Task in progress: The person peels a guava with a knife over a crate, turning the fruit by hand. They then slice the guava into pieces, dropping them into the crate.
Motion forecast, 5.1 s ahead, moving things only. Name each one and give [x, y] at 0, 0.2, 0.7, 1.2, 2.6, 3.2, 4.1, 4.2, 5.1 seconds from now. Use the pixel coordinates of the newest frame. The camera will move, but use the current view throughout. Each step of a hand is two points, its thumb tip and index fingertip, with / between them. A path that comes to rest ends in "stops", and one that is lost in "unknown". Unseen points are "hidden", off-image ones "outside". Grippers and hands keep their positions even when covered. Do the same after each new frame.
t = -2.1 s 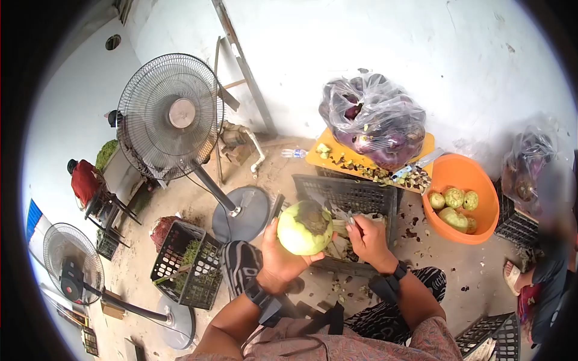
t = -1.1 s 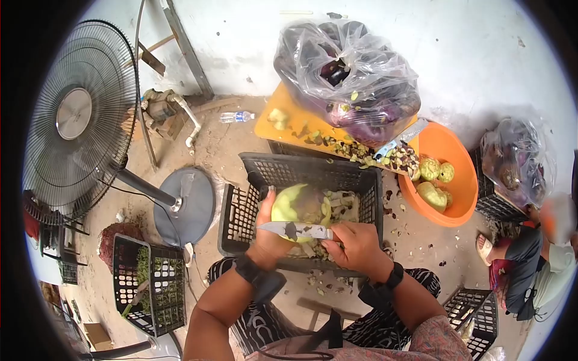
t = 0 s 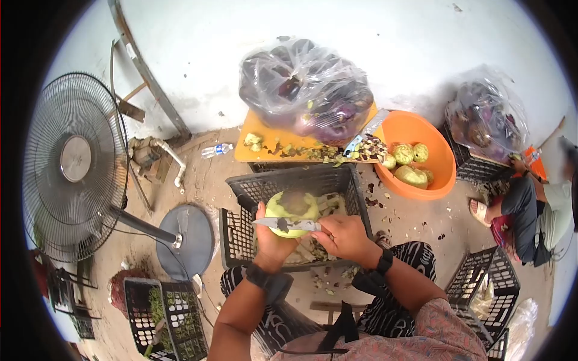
pale green guava: [292, 213] [293, 219] [273, 256] [280, 247] [291, 250] [281, 249] stops
steel paring knife: [293, 224] [296, 233] [282, 262] [291, 250] [300, 247] [298, 248] [294, 252] [295, 253] [296, 242]
left hand: [257, 202]/[294, 193] [257, 207]/[295, 197] [242, 252]/[270, 235] [249, 245]/[270, 230] [261, 246]/[292, 232] [250, 243]/[277, 227] [245, 241]/[272, 224] [244, 241]/[272, 224] [248, 240]/[275, 227]
right hand: [313, 235]/[322, 230] [316, 245]/[327, 241] [300, 274]/[314, 268] [305, 265]/[317, 261] [317, 259]/[328, 257] [315, 262]/[325, 257] [313, 265]/[321, 262] [313, 266]/[321, 261] [310, 262]/[319, 262]

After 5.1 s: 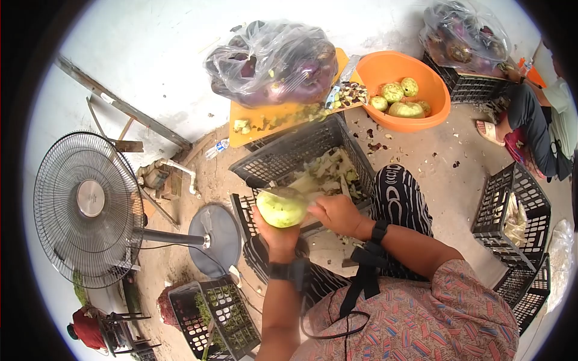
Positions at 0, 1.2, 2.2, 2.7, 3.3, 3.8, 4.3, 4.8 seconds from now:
pale green guava: [282, 207] [280, 199] [280, 204] [279, 204] [268, 214] [276, 209] [277, 209] [281, 211]
steel paring knife: [291, 196] [289, 215] [290, 207] [289, 210] [298, 173] [286, 216] [289, 206] [290, 213]
left hand: [249, 208]/[272, 189] [251, 208]/[278, 188] [257, 210]/[273, 189] [257, 212]/[271, 191] [242, 221]/[261, 196] [251, 215]/[269, 194] [250, 213]/[273, 192] [253, 214]/[276, 194]
right hand: [309, 211]/[320, 210] [307, 224]/[313, 212] [307, 219]/[319, 213] [306, 220]/[314, 213] [317, 190]/[328, 191] [304, 226]/[315, 218] [307, 217]/[318, 207] [308, 221]/[312, 209]

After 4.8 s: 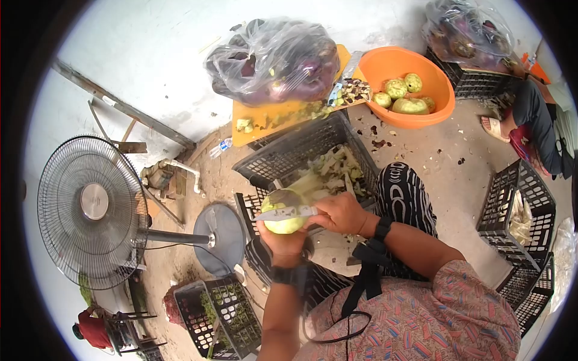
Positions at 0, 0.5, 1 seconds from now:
steel paring knife: [292, 213] [294, 199] [292, 209]
right hand: [311, 222]/[315, 209] [313, 208]/[325, 205] [312, 218]/[320, 212]

